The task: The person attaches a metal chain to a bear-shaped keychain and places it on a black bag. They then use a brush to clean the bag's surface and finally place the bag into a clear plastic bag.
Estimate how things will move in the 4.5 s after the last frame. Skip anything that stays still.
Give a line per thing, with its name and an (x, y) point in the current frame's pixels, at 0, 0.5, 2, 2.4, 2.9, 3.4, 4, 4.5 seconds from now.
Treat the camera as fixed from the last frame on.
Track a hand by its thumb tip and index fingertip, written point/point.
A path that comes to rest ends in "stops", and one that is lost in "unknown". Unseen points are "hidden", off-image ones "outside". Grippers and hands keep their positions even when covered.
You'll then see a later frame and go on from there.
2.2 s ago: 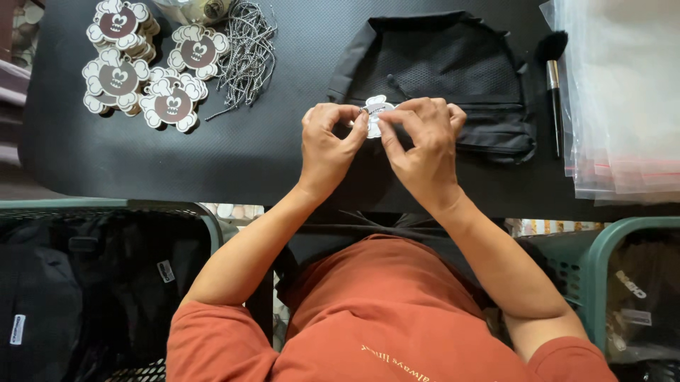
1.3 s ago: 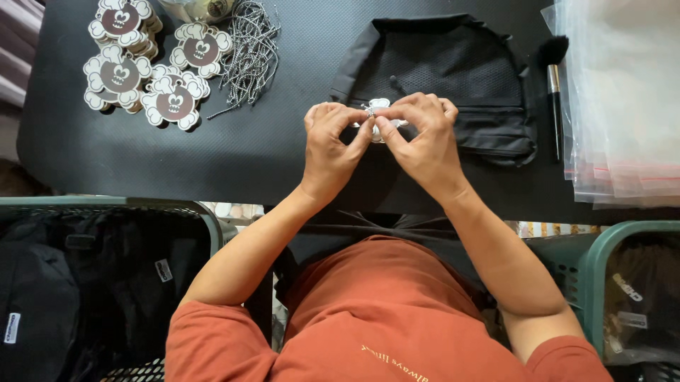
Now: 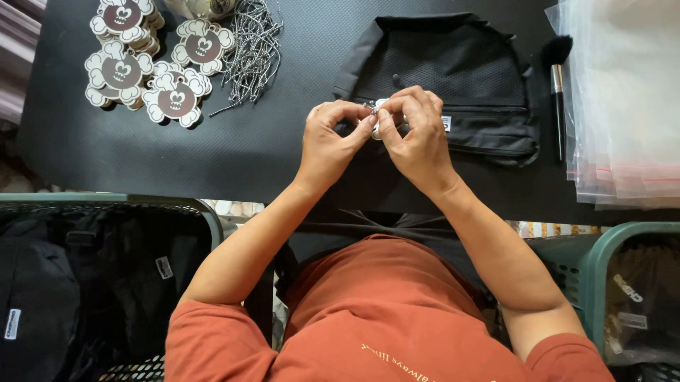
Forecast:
thin metal chain: (373, 108) (373, 108) (378, 113) (383, 115) (383, 119) (379, 120) (377, 116) (371, 117)
right hand: (382, 112)/(383, 114) (378, 112)/(381, 111) (395, 113)/(392, 105) (380, 125)/(382, 93) (402, 129)/(403, 126) (387, 126)/(382, 121) (380, 122)/(371, 110) (375, 122)/(369, 109)

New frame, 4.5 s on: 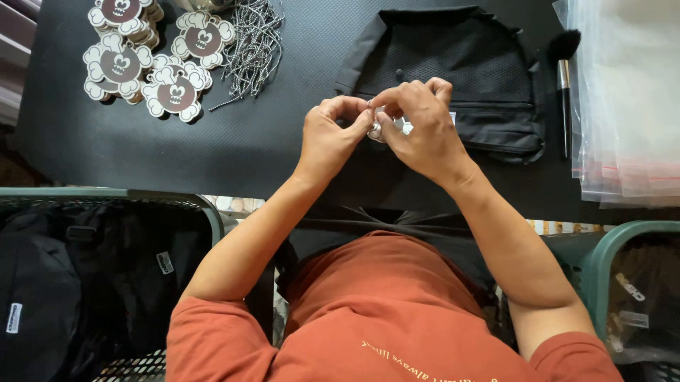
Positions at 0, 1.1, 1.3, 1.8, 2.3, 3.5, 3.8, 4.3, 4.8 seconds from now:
left hand: (376, 114)/(371, 109) (374, 116)/(371, 110) (375, 119)/(373, 112) (377, 117)/(373, 112) (376, 115)/(371, 106) (377, 124)/(376, 115) (379, 124)/(379, 116) (383, 124)/(379, 117) (386, 123)/(382, 117)
right hand: (378, 118)/(372, 104) (377, 116)/(377, 113) (379, 115)/(379, 112) (383, 107)/(384, 110) (381, 108)/(382, 111) (382, 112)/(385, 112) (385, 111)/(389, 114) stops

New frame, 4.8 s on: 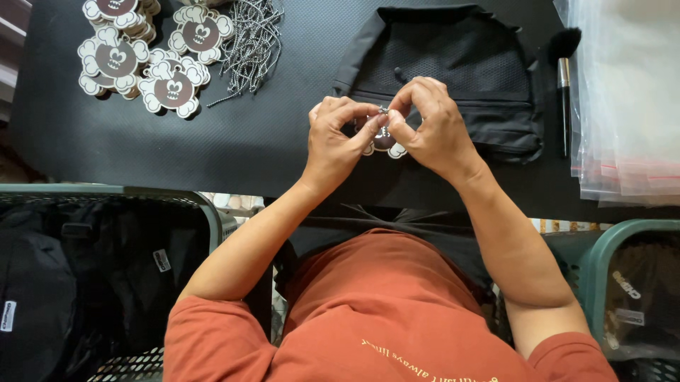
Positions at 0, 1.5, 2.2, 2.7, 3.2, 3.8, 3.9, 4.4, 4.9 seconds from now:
brown and white bear-shaped tag: (381, 133) (383, 131) (387, 132) (395, 80) (378, 98) stops
thin metal chain: (384, 110) (379, 106) (375, 107) (375, 121) (375, 132) stops
left hand: (386, 120)/(382, 114) (379, 115)/(378, 110) (375, 102)/(372, 95) (367, 61)/(363, 66) (379, 89)/(372, 43) (364, 63)/(365, 39) (358, 58)/(362, 42) (355, 52)/(353, 51) (352, 57)/(370, 44)
right hand: (390, 111)/(394, 112) (372, 125)/(377, 125) (371, 138)/(395, 101) (402, 120)/(417, 64) (502, 68)/(531, 38) (521, 76)/(524, 43) (523, 78)/(527, 44) (538, 67)/(537, 59) (558, 105)/(572, 110)

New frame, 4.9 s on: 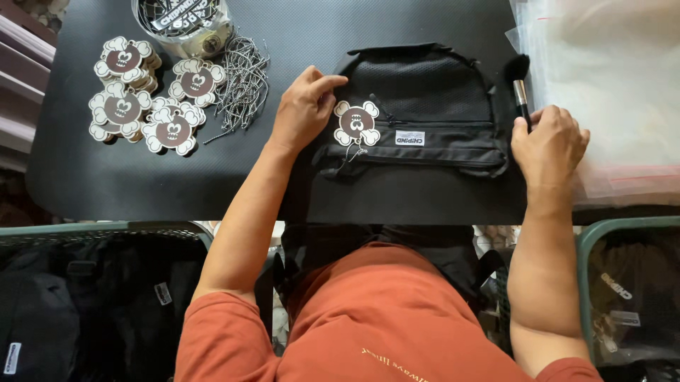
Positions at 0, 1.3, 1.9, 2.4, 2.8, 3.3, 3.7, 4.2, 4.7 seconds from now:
black makeup brush: (524, 108) (406, 91) (433, 78) (496, 102) (411, 76) (414, 78) (469, 66) (437, 67) (375, 105)
left hand: (329, 92)/(344, 80) (329, 89)/(343, 74) (331, 89)/(335, 68) (332, 90)/(334, 70) (332, 87)/(334, 67) (332, 86)/(333, 68) (337, 93)/(332, 69) (340, 99)/(329, 72) (324, 82)/(323, 67)
right hand: (521, 120)/(534, 123) (412, 102)/(409, 90) (437, 87)/(430, 80) (513, 87)/(509, 100) (410, 82)/(407, 72) (414, 83)/(411, 76) (478, 78)/(479, 64) (437, 75)/(438, 64) (392, 112)/(383, 103)

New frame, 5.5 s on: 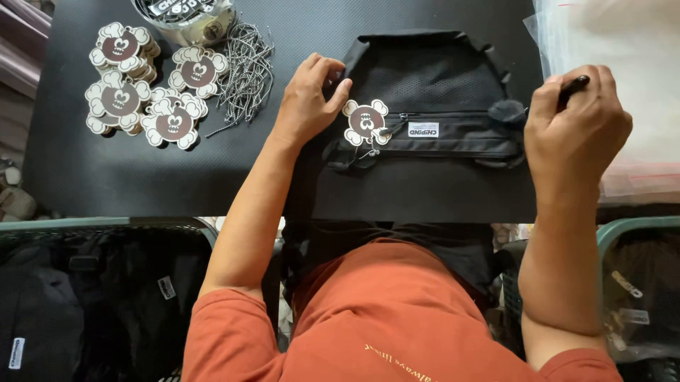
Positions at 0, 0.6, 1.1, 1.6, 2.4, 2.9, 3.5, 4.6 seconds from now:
brown and white bear-shaped tag: (365, 122) (365, 122) (365, 122) (365, 122) (365, 122) (365, 122) (365, 122) (390, 105)
black zippered fabric bag: (424, 104) (424, 104) (424, 104) (424, 104) (424, 104) (424, 104) (424, 104) (470, 78)
black makeup brush: (542, 100) (381, 84) (377, 91) (465, 59) (498, 110) (413, 88) (548, 76) hidden
left hand: (348, 82)/(342, 71) (341, 72)/(334, 76) (331, 83)/(332, 55) (341, 72)/(336, 58) (355, 99)/(349, 67) (327, 66)/(330, 48) (352, 89)/(341, 64) (386, 136)/(391, 115)
right hand: (560, 78)/(565, 98) (405, 90)/(398, 80) (397, 112)/(390, 96) (481, 85)/(481, 69) (525, 122)/(518, 119) (431, 100)/(424, 90) (543, 92)/(544, 73) (564, 68)/(596, 46)

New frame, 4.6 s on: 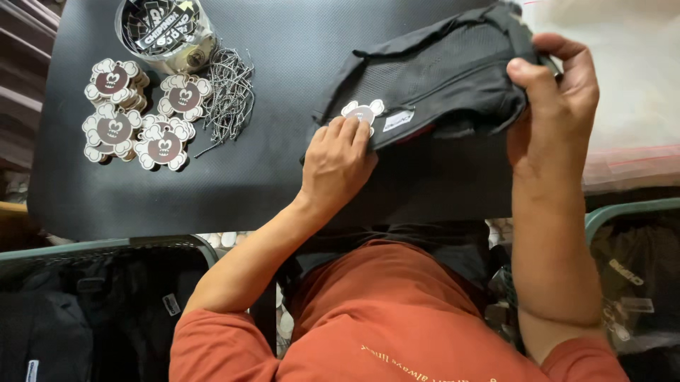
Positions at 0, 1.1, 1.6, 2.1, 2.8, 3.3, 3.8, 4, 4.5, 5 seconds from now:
black zippered fabric bag: (430, 83) (368, 73) stops
black makeup brush: hidden (411, 102) (426, 1) (399, 19) (389, 20) (389, 98) (413, 14) (412, 63) (384, 129) (477, 84)
left hand: (362, 144)/(364, 124) (344, 76)/(326, 76) (327, 77)/(329, 76) (344, 67)/(310, 53) (328, 52)/(317, 62) (329, 54)/(317, 61) (330, 56)/(318, 61) (330, 58)/(319, 62) (329, 56)/(317, 61) (326, 70)/(308, 58)
right hand: (515, 67)/(543, 44) (431, 72)/(416, 84) outside/(416, 9) (407, 29)/(411, 21) (402, 22)/(399, 17) (399, 75)/(392, 93) (408, 17)/outside (409, 57)/(417, 66) (406, 119)/(394, 125) (460, 118)/(466, 94)

